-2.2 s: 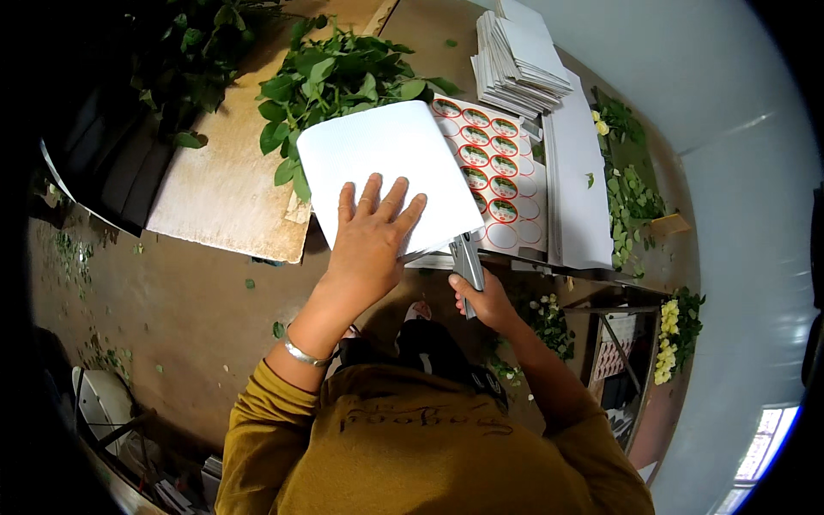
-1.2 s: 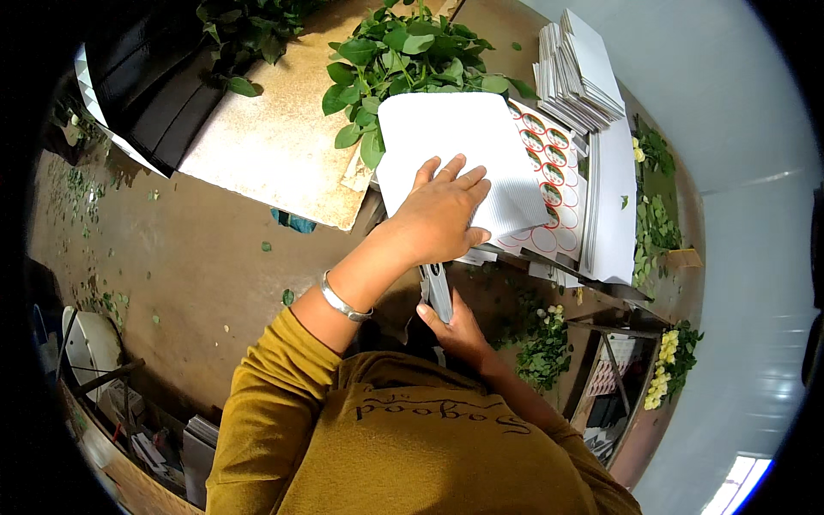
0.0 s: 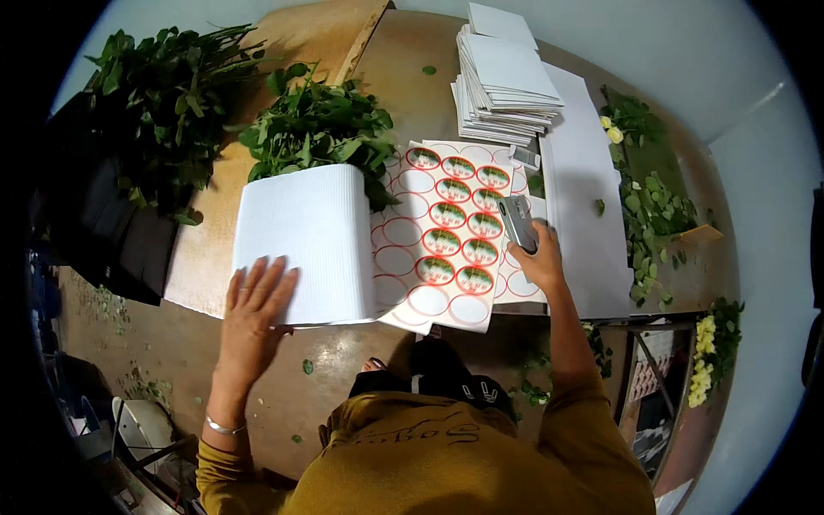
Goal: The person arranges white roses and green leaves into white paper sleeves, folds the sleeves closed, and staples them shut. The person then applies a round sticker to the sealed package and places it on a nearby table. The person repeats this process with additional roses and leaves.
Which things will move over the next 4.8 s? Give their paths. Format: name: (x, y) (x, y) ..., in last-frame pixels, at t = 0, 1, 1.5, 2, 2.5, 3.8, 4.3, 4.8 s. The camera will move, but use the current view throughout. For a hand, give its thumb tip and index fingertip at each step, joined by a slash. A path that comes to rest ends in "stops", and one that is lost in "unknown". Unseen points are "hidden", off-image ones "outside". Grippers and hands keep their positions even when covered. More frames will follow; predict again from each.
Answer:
round red-rimmed sticker: (422, 158) (422, 158) (422, 158) (422, 158) (433, 148) (480, 159) (426, 179) (297, 247)
sheet of round stickers: (444, 236) (452, 223) (456, 228) (458, 229) (461, 223) (454, 234) (442, 231) (442, 231)
left hand: (286, 327)/(293, 273) (415, 311)/(416, 276) (433, 243)/(416, 215) (419, 160)/(412, 166) (428, 159)/(428, 162) (411, 158)/(397, 158) (409, 162)/(411, 189) (257, 244)/(256, 250)
right hand: (515, 243)/(535, 222) (496, 280)/(491, 287) (513, 285)/(520, 269) (454, 191)/(455, 185) (435, 155)/(435, 157) (482, 159)/(483, 158) (443, 170)/(453, 165) (289, 243)/(304, 239)

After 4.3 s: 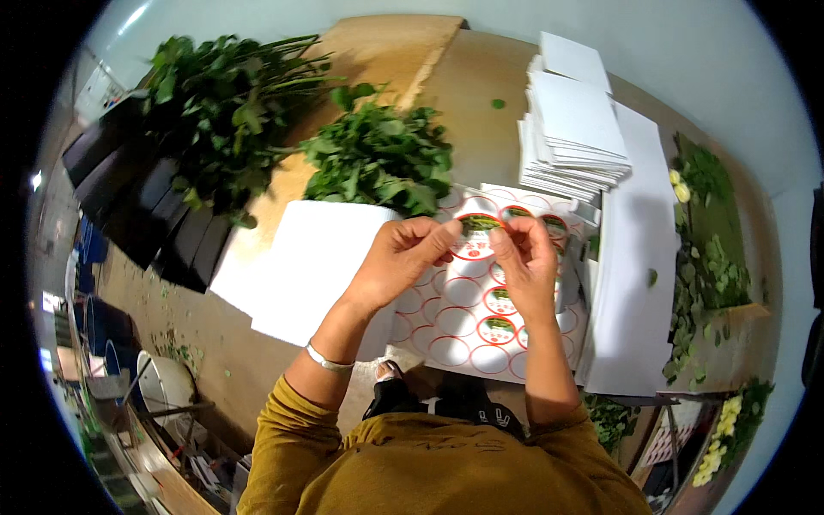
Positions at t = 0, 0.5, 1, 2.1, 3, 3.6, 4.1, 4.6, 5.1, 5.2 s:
rose bouquet in white corrugated sleeve: (337, 238) (337, 238) (337, 238) (355, 181) (355, 273) (307, 337) (178, 422) (175, 469) outside outside
round red-rimmed sticker: (476, 237) (341, 278) (372, 376) stops
left hand: (456, 228)/(455, 253) (300, 273)/(299, 277) (287, 261)/(288, 262) (269, 209)/(296, 208) (288, 282)/(315, 277) (246, 352)/(269, 318) (178, 465)/(179, 440) (192, 504)/(190, 488) outside outside
right hand: (492, 236)/(504, 229) (330, 281)/(345, 280) (448, 263)/(453, 263) (452, 171)/(438, 176) (436, 257)/(420, 262) (387, 284)/(371, 285) (173, 373)/(181, 380) (153, 428)/(163, 437) (184, 493)/(190, 495) (195, 502)/(201, 501)

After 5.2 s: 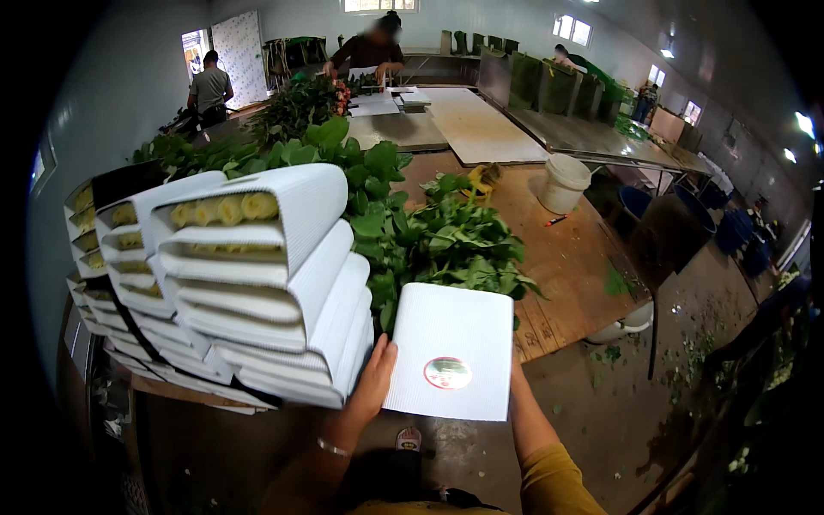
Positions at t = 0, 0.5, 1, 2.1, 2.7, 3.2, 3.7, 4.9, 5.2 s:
rose bouquet in white corrugated sleeve: (453, 319) (419, 313) (436, 303) hidden hidden hidden hidden hidden hidden
left hand: (402, 353)/(401, 338) (418, 405)/(412, 366) (397, 384)/(400, 345) (506, 496)/(494, 498) (482, 499)/(472, 495) outside/(445, 514) outside outside unknown
right hand: (494, 335)/(486, 333) (456, 322)/(454, 320) (521, 417)/(508, 428) outside (421, 510)/(415, 502) (386, 480)/(382, 475) (373, 513)/(377, 503) outside outside

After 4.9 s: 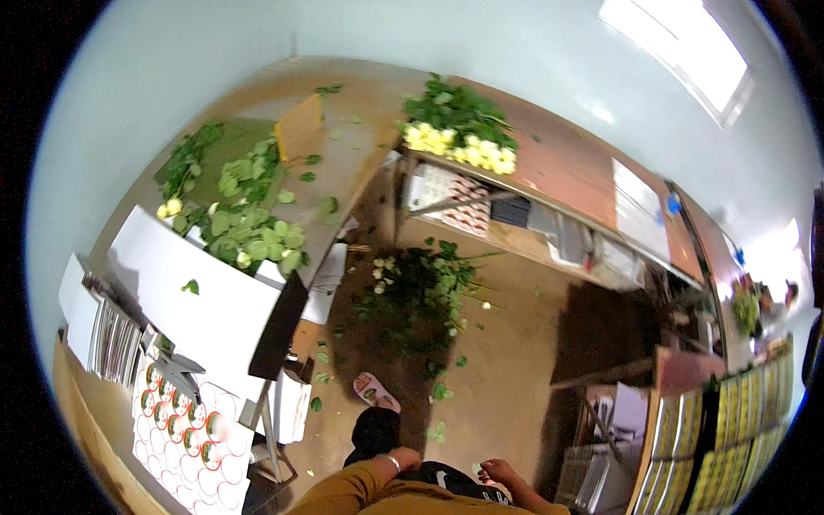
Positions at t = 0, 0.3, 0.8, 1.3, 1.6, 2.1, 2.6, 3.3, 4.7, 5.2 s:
pair of leafy white roses: (180, 180) (180, 180) (180, 180) (181, 189) (139, 120) outside outside hidden hidden hidden
left hand: (414, 466)/(411, 466) (417, 387)/(417, 386) (208, 328)/(182, 323) (213, 349)/(189, 365) (205, 340)/(185, 360) outside outside unknown
right hand: (480, 465)/(484, 470) (455, 351)/(452, 357) (197, 182)/(192, 180) (183, 198)/(171, 201) (145, 126)/(138, 122) outside outside unknown

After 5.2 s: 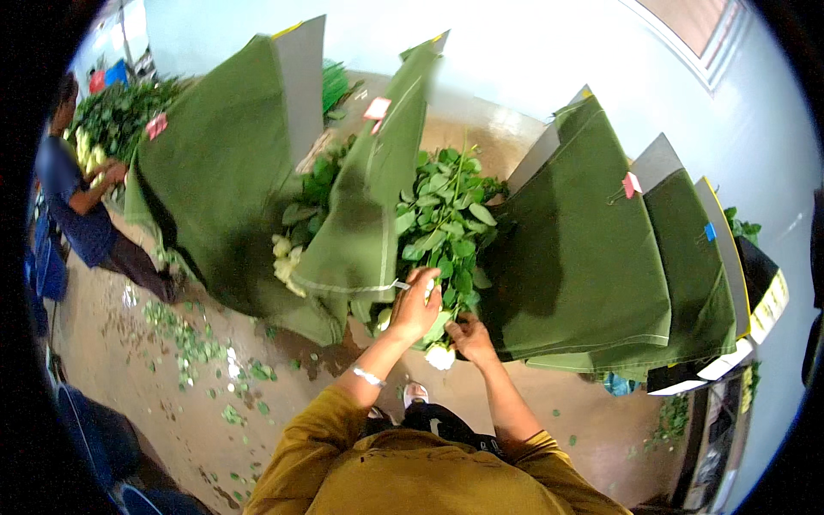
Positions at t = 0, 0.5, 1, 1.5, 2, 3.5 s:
pair of leafy white roses: (431, 264) (421, 268) (448, 266) (453, 258) (431, 303) hidden
single white rose: (451, 328) (501, 261) (459, 274) (460, 271) hidden hidden
left hand: (438, 293)/(433, 273) (410, 276)/(400, 252) (424, 291)/(412, 266) (444, 288)/(422, 263) (450, 383)/(460, 359) unknown
right hand: (450, 325)/(460, 318) (487, 288)/(481, 285) (462, 278)/(459, 274) (461, 281)/(459, 274) (465, 418)/(465, 417) (534, 513)/(532, 510)

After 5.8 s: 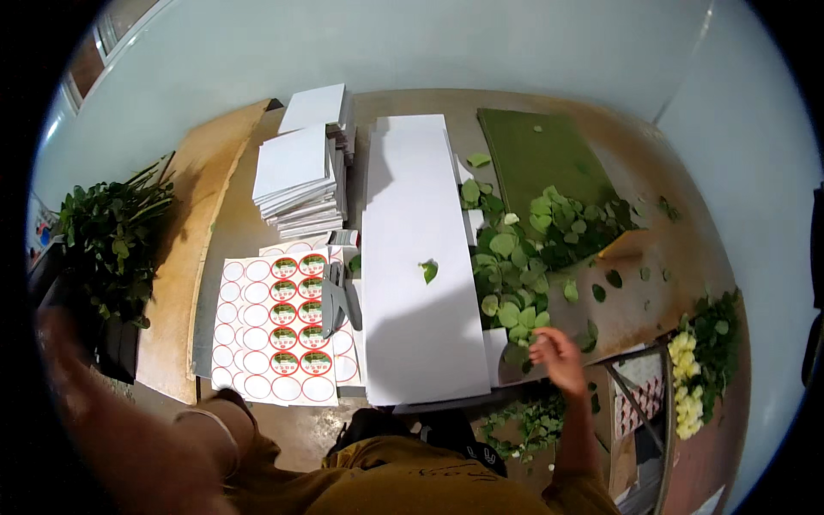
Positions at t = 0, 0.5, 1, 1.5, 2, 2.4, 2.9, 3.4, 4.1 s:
stack of long white paper sheets: (418, 257) (430, 247) (422, 251) (399, 234) (413, 242) (423, 251) (512, 216) (231, 455) outside
right hand: (541, 342)/(534, 334) (477, 337)/(483, 331) (465, 323)/(476, 323) (429, 320)/(446, 295) (451, 309)/(467, 281) (473, 294)/(457, 303) (498, 183)/(481, 193) unknown

